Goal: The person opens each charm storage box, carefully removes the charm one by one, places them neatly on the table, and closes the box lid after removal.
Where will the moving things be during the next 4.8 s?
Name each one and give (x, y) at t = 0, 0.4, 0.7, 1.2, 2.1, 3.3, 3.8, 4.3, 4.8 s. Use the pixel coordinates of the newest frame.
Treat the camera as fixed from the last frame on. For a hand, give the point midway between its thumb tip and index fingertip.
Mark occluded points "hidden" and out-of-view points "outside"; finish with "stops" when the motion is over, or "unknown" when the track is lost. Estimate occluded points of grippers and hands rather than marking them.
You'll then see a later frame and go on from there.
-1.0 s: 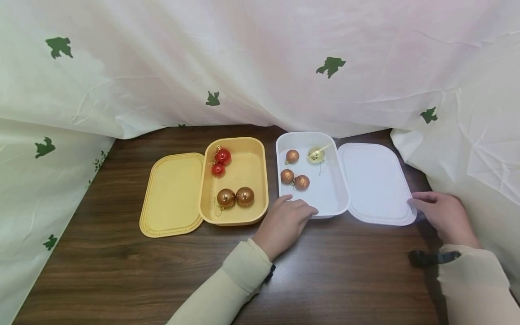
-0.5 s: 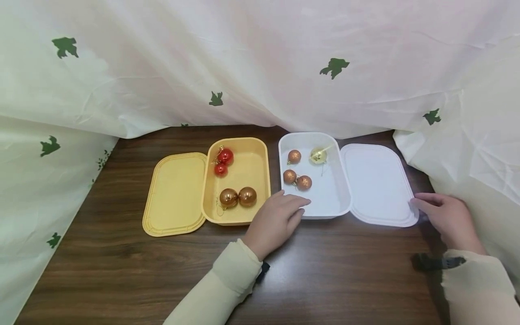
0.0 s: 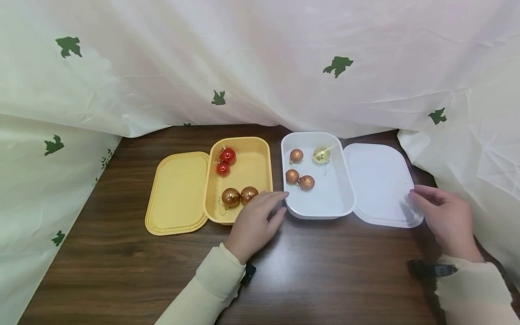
left hand: (291, 203) (275, 200) (263, 197) (241, 189) (214, 183) (209, 184) stops
right hand: (419, 192) (403, 187) (395, 186) (384, 182) (352, 182) (305, 184) (286, 185) (267, 188) (249, 191)

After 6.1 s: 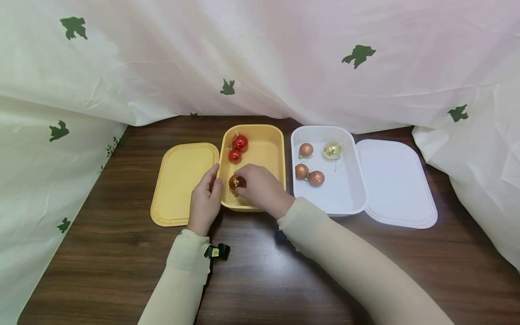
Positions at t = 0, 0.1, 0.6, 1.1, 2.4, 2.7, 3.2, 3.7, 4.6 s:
large shiny bronze ball ornament: (237, 184) (236, 185) (233, 186) (233, 183) (233, 199) (232, 206) (228, 223) (231, 233) (234, 231)
right hand: (237, 185) (236, 186) (236, 185) (235, 182) (238, 198) (237, 208) (231, 227) (233, 237) (237, 233)

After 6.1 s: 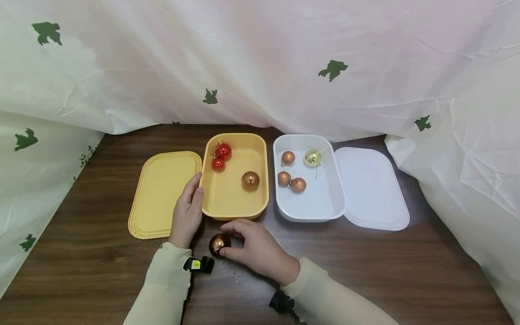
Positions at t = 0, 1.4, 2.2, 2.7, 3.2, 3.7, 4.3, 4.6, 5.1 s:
large shiny bronze ball ornament: (250, 181) (250, 181) hidden hidden hidden hidden (246, 171) (241, 172) (238, 179)
right hand: (222, 243) (227, 203) (238, 182) (247, 171) (252, 167) (251, 170) (249, 171) (242, 176) (236, 179)

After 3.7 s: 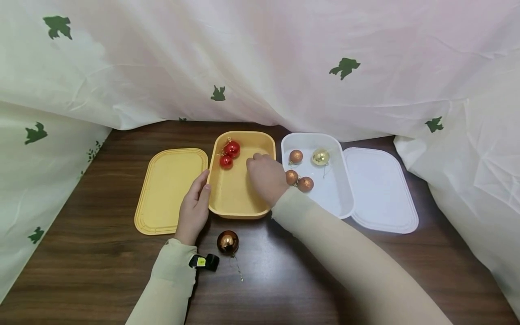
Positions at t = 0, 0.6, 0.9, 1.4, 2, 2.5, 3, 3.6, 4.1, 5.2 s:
large shiny bronze ball ornament: hidden (253, 169) (248, 170) (246, 177) (245, 199) (247, 220) (249, 234) (251, 235) (248, 236) (247, 233)
right hand: (258, 169) (255, 169) (249, 174) (243, 177) (245, 201) (248, 224) (247, 238) (251, 237) stops

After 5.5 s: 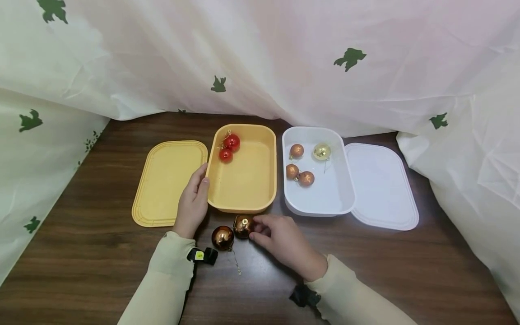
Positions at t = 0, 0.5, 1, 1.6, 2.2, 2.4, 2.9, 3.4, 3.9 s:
large shiny bronze ball ornament: (244, 227) (243, 229) (243, 232) (242, 233) (243, 243) (247, 250) stops
right hand: (254, 230) (254, 232) (254, 234) (254, 234) (254, 234) (254, 233) (252, 228) (257, 210) (253, 187)

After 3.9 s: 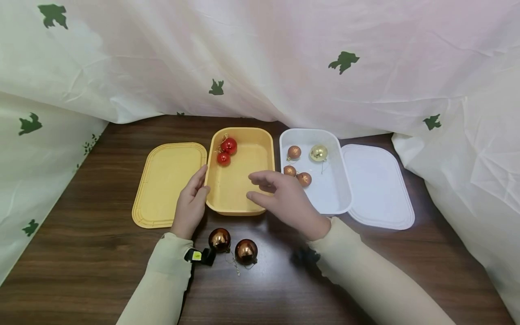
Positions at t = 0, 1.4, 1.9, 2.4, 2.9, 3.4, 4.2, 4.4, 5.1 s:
right hand: (251, 188) (235, 159) (227, 152) (225, 142) (223, 145) (227, 154) (225, 162) (224, 159) (221, 152)

